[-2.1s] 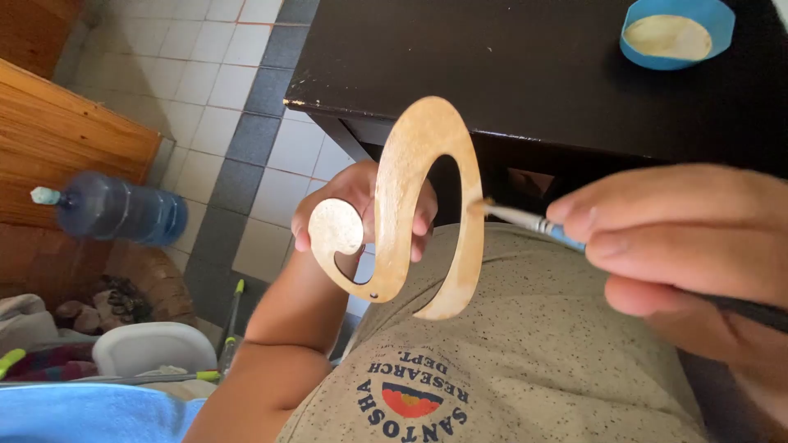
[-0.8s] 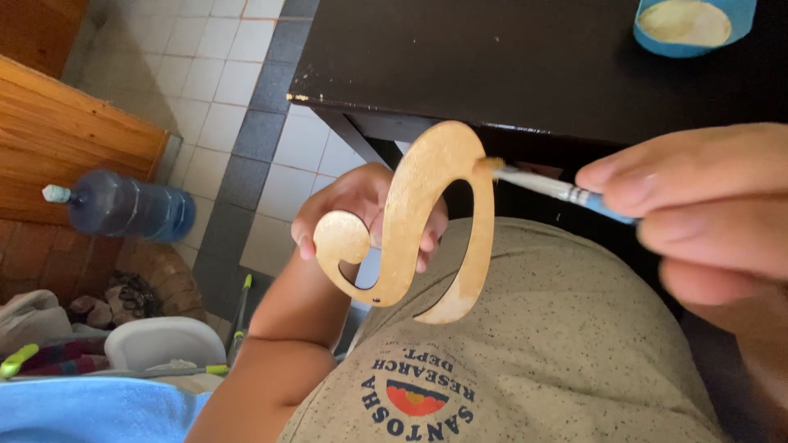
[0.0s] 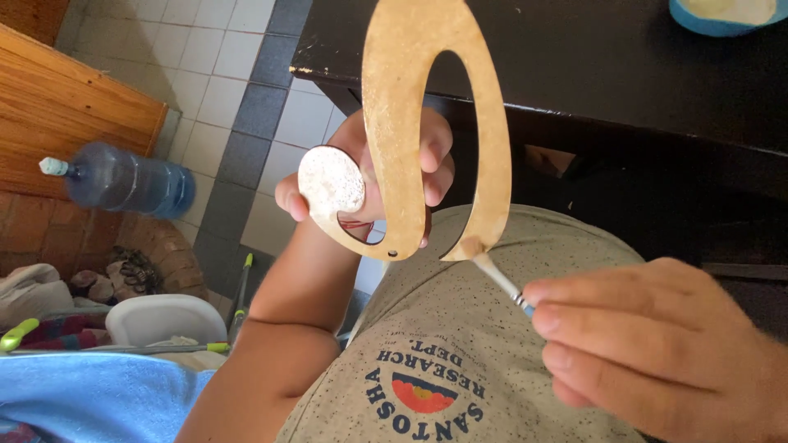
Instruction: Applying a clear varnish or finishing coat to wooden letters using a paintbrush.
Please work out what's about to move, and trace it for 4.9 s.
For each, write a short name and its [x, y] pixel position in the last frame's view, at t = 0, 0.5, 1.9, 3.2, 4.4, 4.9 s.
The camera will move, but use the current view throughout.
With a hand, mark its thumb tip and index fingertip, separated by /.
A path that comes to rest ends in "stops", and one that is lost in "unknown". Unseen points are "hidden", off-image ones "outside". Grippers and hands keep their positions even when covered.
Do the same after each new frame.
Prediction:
wooden cursive letter with a round curl: [396, 135] [395, 131] [403, 130] [404, 147] [433, 204] [444, 225]
paintbrush with black handle and blue band: [531, 310] [522, 310] [526, 313] [581, 305] [724, 234] [726, 238]
left hand: [305, 211]/[403, 138] [299, 205]/[380, 168] [306, 200]/[408, 134] [307, 208]/[378, 191] [320, 234]/[391, 229] [336, 240]/[396, 232]
right hand: [554, 377]/[554, 351] [546, 389]/[540, 358] [561, 384]/[549, 359] [619, 399]/[614, 379] outside [752, 203]/[704, 256]

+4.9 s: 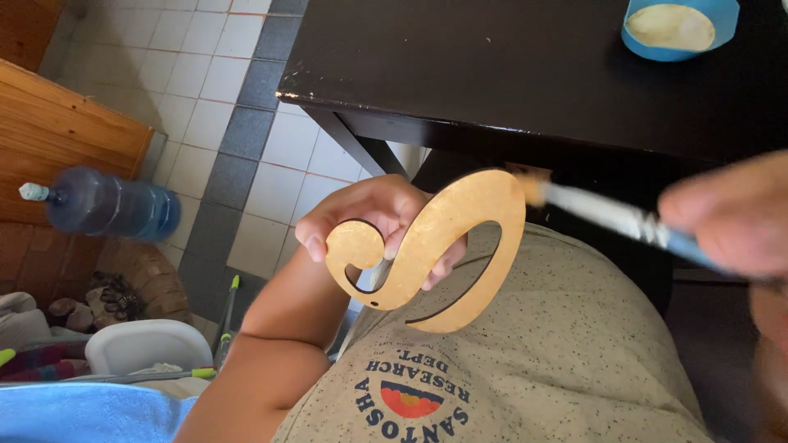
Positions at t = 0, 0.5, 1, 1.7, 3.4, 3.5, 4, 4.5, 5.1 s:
wooden cursive letter with a round curl: [426, 240] [428, 226] [442, 231] [449, 228] [446, 193] [438, 183] [417, 157] [409, 152] [402, 148]
paintbrush with black handle and blue band: [687, 246] [627, 288] [524, 304] [482, 316] hidden [607, 288] [514, 331] [548, 328] [520, 341]
left hand: [325, 257]/[382, 249] [325, 251]/[390, 240] [341, 256]/[401, 246] [346, 256]/[407, 240] [343, 233]/[406, 219] [340, 228]/[398, 212] [327, 203]/[418, 175] [324, 201]/[396, 168] [313, 206]/[396, 169]
right hand: [707, 214]/[670, 264] [623, 408]/[685, 409] [558, 398]/[543, 375] [498, 379]/[510, 373] unknown

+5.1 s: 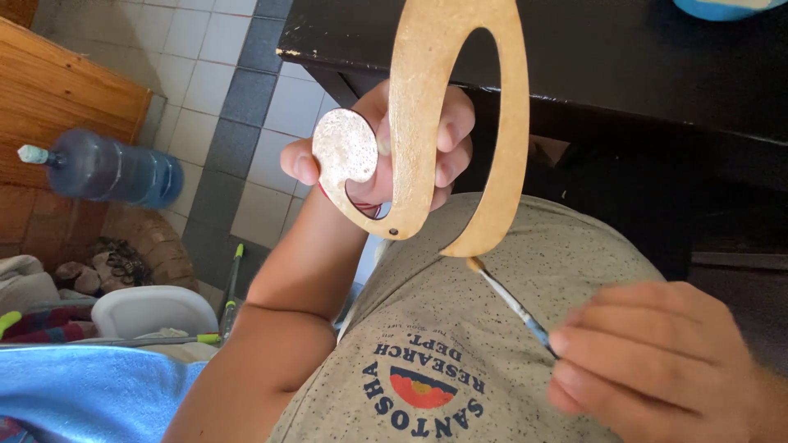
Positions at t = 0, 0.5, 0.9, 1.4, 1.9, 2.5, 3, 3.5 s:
wooden cursive letter with a round curl: [416, 111] [436, 112] [467, 144] [454, 138] [464, 164] [457, 136] [481, 160] [516, 187]
paintbrush with black handle and blue band: [537, 330] [561, 364] [562, 330] [563, 275] [534, 296] [502, 321] [475, 316] [539, 265]
left hand: [312, 176]/[408, 136] [328, 193]/[403, 158] [337, 204]/[411, 186] [338, 206]/[409, 185] [340, 216]/[419, 199] [343, 193]/[421, 176] [365, 200]/[452, 186] [392, 217]/[479, 210]
right hand: [554, 393]/[564, 374] [588, 419]/[587, 395] unknown

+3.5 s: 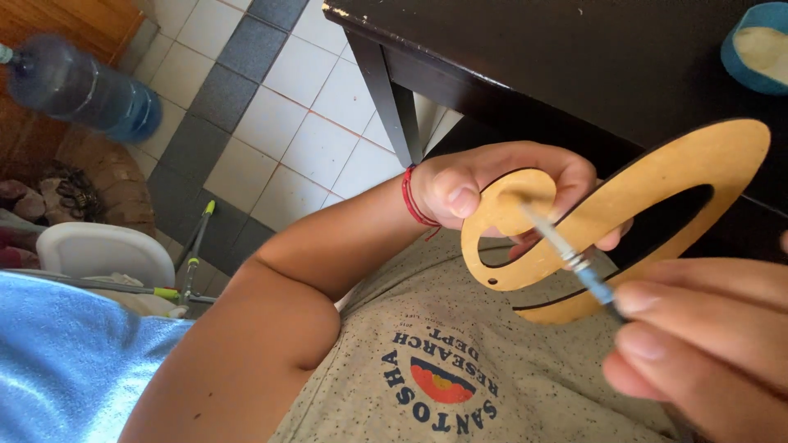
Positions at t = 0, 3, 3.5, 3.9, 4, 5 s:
wooden cursive letter with a round curl: [612, 204] outside outside outside outside outside
paintbrush with black handle and blue band: [596, 285] hidden hidden outside outside outside
left hand: [474, 207]/[549, 219] outside outside outside outside outside

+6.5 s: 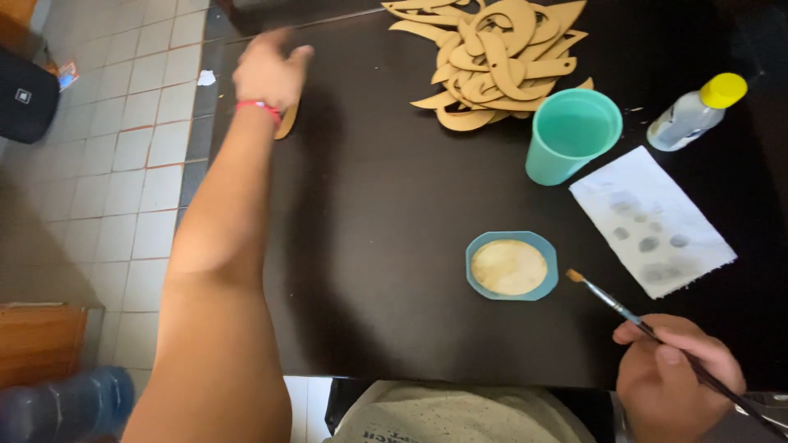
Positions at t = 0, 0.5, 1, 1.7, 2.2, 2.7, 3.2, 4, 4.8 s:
paintbrush with black handle and blue band: [632, 317] [627, 328] [627, 326] [541, 324] [476, 432] outside outside [513, 427] [543, 241]
slim wavy wooden piece with a hole: [499, 65] [503, 79] outside [347, 383] outside outside outside outside outside
left hand: [307, 49]/[294, 45] [478, 85]/[508, 82] [490, 24]/[480, 6] [335, 389]/[346, 338] outside outside outside outside/[322, 423] outside
right hand: [661, 345]/[660, 337] [659, 349]/[649, 341] [659, 345]/[650, 338] [584, 391]/[556, 324] [414, 418]/[408, 397] outside outside outside/[526, 420] [560, 225]/[563, 242]

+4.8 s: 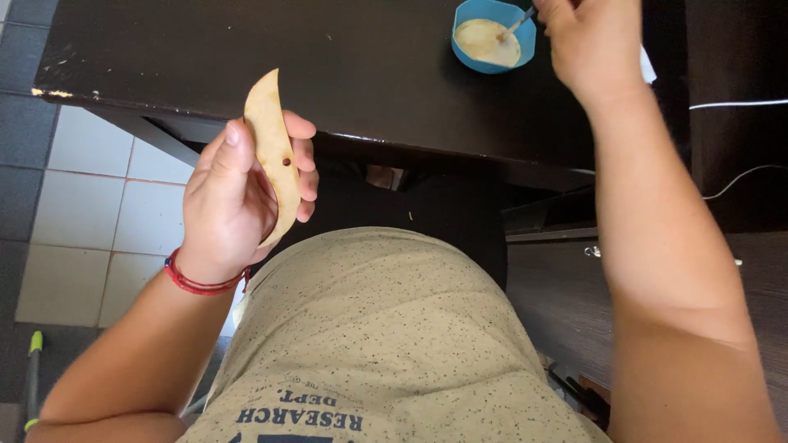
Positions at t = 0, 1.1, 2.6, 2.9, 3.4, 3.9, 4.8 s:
paintbrush with black handle and blue band: [529, 14] [459, 148] [393, 224] [404, 256] [398, 226] [408, 239] [413, 251]
slim wavy wooden piece with a hole: [276, 158] [284, 135] [277, 166] [272, 163] [293, 168] [291, 178] [283, 171]
left hand: [238, 129]/[311, 127] [223, 105]/[259, 45] [201, 134]/[260, 81] [200, 130]/[257, 78] [229, 137]/[284, 87] [226, 148]/[288, 103] [212, 135]/[272, 90]
right hand: outside/[549, 11] [519, 144]/[514, 120] [430, 262]/[434, 257] [447, 274]/[447, 275] [442, 244]/[452, 253] [447, 234]/[459, 247] [444, 248]/[453, 263]

